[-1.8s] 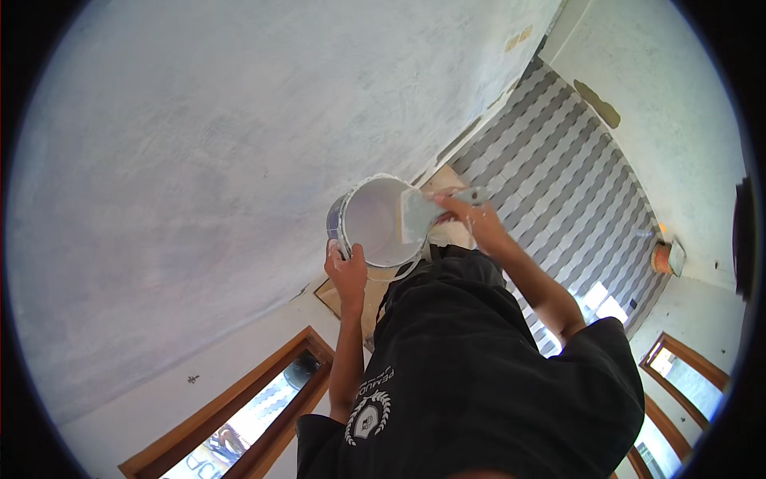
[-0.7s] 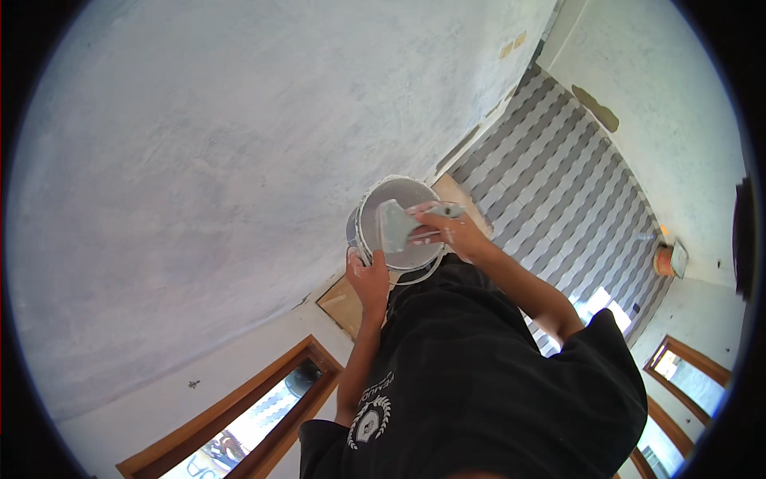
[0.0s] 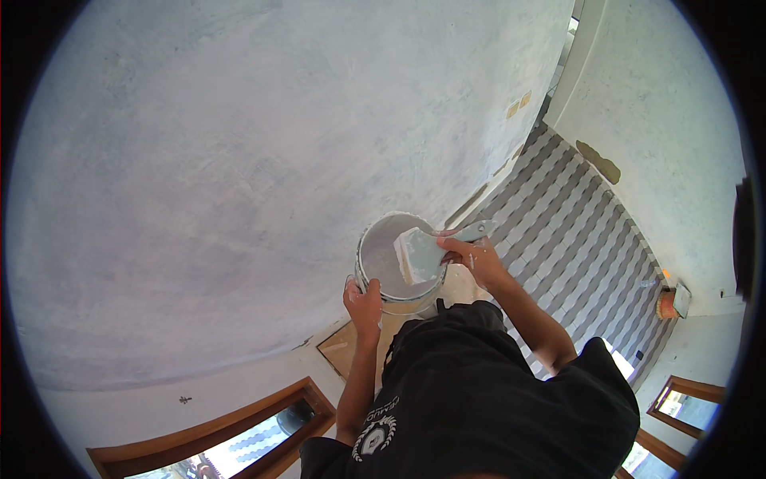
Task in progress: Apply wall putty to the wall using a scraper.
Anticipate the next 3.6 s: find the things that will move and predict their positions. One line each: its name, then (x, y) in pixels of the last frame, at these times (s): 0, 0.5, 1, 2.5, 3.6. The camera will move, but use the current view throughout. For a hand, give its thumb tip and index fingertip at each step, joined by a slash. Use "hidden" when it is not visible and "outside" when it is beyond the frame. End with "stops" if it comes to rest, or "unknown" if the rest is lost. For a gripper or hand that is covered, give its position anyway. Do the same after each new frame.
wide gray-handled brush: (433, 249) (441, 247) (431, 155) hidden hidden
right hand: (443, 241)/(437, 237) (446, 242)/(443, 236) (443, 140)/(432, 135) unknown

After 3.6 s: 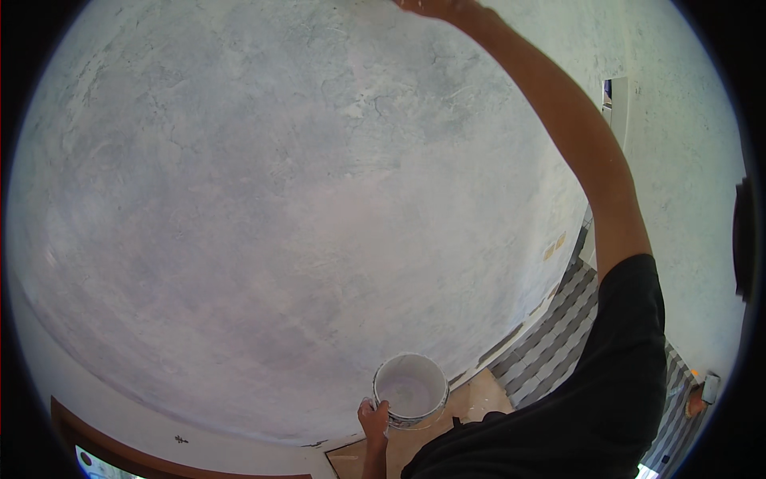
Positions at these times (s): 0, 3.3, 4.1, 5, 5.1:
blue and white plastic bucket: (410, 388) (353, 438) (356, 436) (374, 418) (375, 420)
wide gray-handled brush: hidden (471, 150) (402, 153) outside (290, 10)
left hand: (385, 403)/(377, 410) (331, 439)/(318, 443) (333, 435)/(321, 433) (347, 415)/(336, 414) (348, 418)/(336, 417)
right hand: outside (451, 157)/(440, 147) (408, 163)/(400, 153) outside (306, 16)/outside

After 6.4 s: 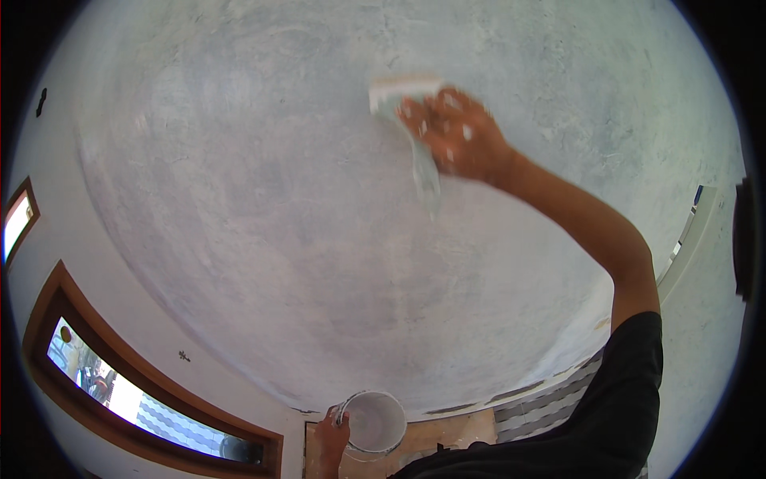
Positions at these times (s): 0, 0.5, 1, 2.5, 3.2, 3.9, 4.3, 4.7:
blue and white plastic bucket: (372, 423) (366, 429) (363, 432) (363, 441) (365, 420) (362, 426) (370, 424) (384, 432)
wide gray-handled brush: (409, 120) (391, 80) (334, 40) (283, 155) outside (278, 37) (287, 239) (393, 387)
left hand: (348, 415)/(338, 409) (342, 422)/(331, 417) (341, 427)/(329, 421) (340, 437)/(329, 432) (347, 434)/(340, 428) (346, 432)/(340, 425) (351, 427)/(344, 413) (364, 427)/(356, 420)
right hand: (426, 135)/(407, 115) (389, 97)/(387, 77) (339, 34)/(334, 21) (302, 141)/(291, 131) outside (292, 43)/(277, 29) (313, 239)/(306, 236) (383, 395)/(397, 392)

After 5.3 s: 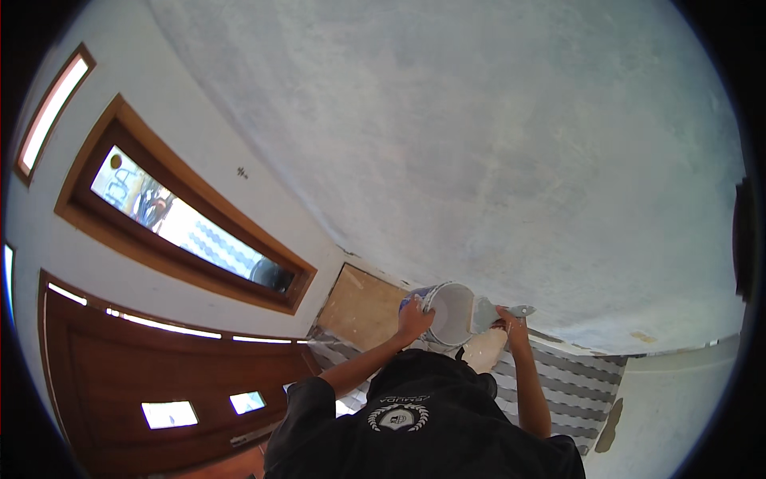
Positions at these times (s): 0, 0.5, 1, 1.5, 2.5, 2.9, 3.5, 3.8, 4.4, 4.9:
blue and white plastic bucket: (443, 314) (431, 317) (420, 313) (450, 309) (477, 308) (491, 312) stops
wide gray-handled brush: (494, 314) (490, 313) (471, 309) (456, 301) (480, 307) (528, 316) (540, 314) (539, 319) (537, 327) (530, 331)
left hand: (432, 308)/(416, 294) (418, 315)/(409, 310) (407, 309)/(391, 308) (440, 309)/(421, 310) (458, 304)/(443, 307) (471, 301)/(453, 310) (473, 299)/(451, 305) (469, 297)/(448, 302) (475, 295)/(453, 299) (474, 296)/(452, 297)
right hand: (499, 307)/(498, 309) (497, 307)/(491, 307) (485, 301)/(472, 301) (448, 304)/(448, 303) (484, 308)/(479, 304) (541, 317)/(539, 309) (555, 317)/(551, 308) (554, 321)/(550, 313) (550, 331)/(548, 324) (532, 338)/(534, 330)

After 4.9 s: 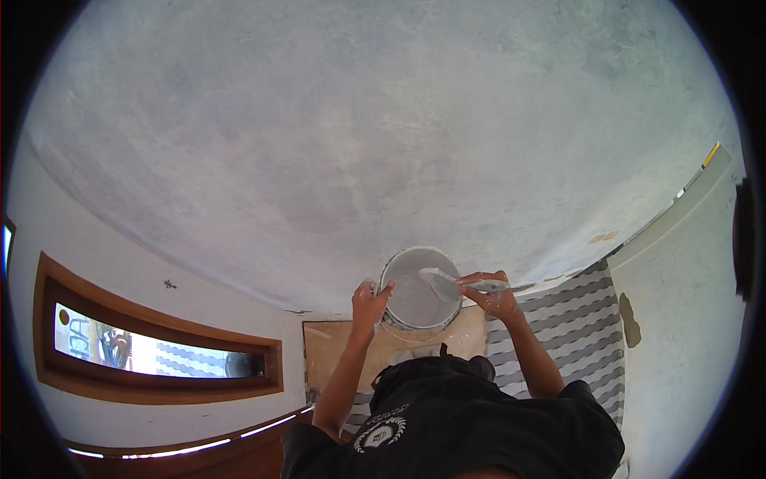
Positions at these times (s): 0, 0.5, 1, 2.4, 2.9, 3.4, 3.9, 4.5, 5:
wide gray-handled brush: (457, 285) (456, 282) (471, 272) (590, 74) outside outside (574, 24) (583, 93) (577, 106)
right hand: (464, 289)/(462, 282) (461, 286)/(459, 280) (486, 269)/(482, 263) (611, 77)/(609, 72) outside outside unknown

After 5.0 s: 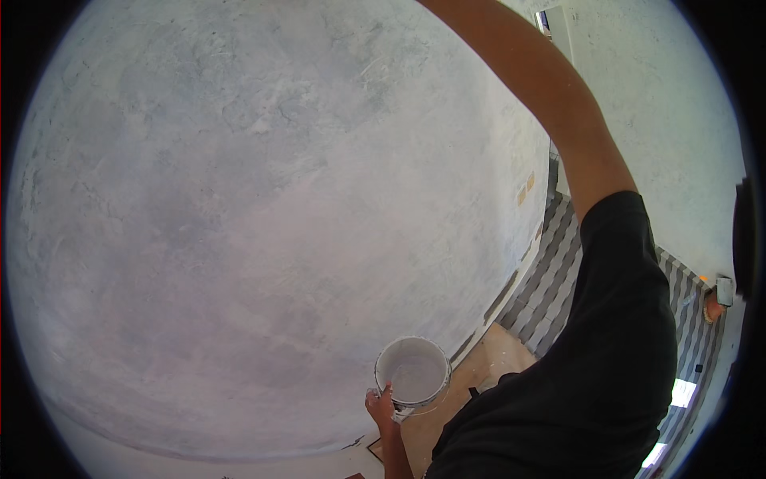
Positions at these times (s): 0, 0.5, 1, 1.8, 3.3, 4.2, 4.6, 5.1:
wide gray-handled brush: (396, 137) (401, 149) (322, 42) (368, 148) (332, 123) (317, 120) (310, 119) (252, 67)
right hand: outside (410, 158)/(394, 150) (317, 36)/(313, 22) (379, 159)/(362, 151) (337, 136)/(329, 132) (218, 2)/outside (327, 118)/(297, 108) (266, 62)/(252, 56)

